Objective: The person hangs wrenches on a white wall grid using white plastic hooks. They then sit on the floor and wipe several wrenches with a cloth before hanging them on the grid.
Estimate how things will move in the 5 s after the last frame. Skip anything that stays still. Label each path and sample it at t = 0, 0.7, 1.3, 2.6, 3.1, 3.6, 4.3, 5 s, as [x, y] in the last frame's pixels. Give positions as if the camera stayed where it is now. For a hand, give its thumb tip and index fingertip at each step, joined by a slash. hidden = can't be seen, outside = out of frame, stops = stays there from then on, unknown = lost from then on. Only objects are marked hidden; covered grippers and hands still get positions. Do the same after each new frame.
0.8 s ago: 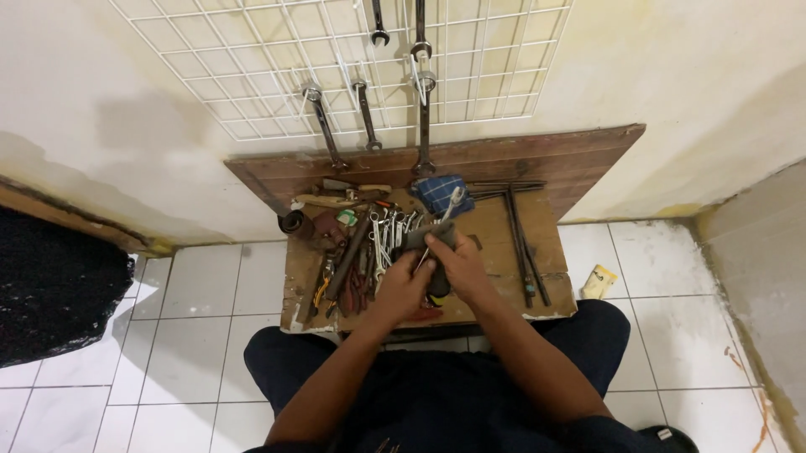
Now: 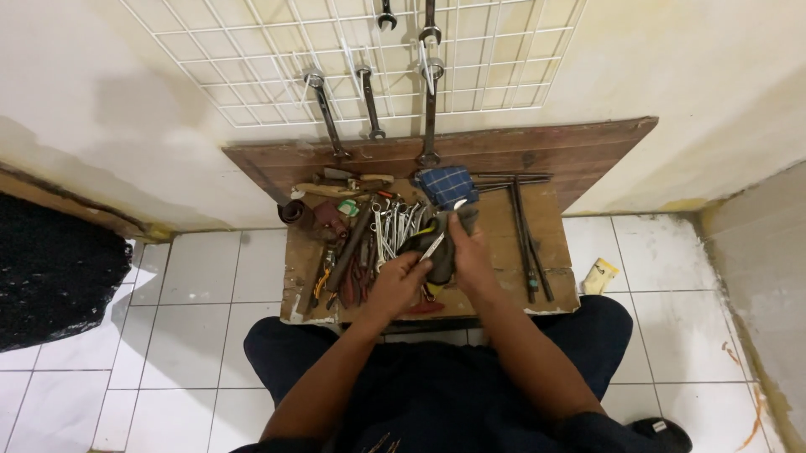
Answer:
silver combination wrench: [440, 238] [422, 261] [414, 244] [403, 155] [358, 38] [364, 49] [368, 26] outside
grey and yellow cloth: [441, 248] [487, 210] [441, 241] stops
left hand: [428, 263]/[430, 271] [406, 281]/[402, 279] [410, 243]/[407, 248] [360, 31]/outside outside outside [379, 1]/outside outside
right hand: [448, 215]/[444, 226] [504, 172]/[506, 179] [435, 240]/[427, 222] [434, 187]/[409, 185] [419, 110]/[394, 105] [408, 109]/[386, 105] [400, 76]/[384, 76] [386, 16]/[375, 19]

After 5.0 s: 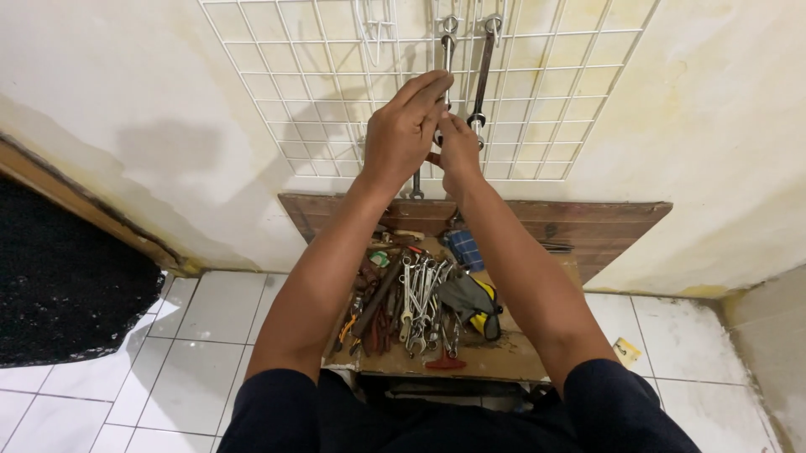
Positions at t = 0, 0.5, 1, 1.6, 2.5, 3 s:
grey and yellow cloth: [470, 303] [470, 303] [470, 303] [470, 303] [464, 320] [492, 322]
left hand: [439, 104]/[448, 79] [434, 104]/[443, 71] [429, 85]/[437, 49] [443, 43]/[445, 19] [423, 271]/[423, 257] [394, 346]/[391, 340]
right hand: [444, 113]/[432, 113] [431, 153]/[455, 133] [509, 342]/[501, 336] [533, 376]/[525, 368] [477, 339]/[477, 318] [507, 328]/[504, 324]

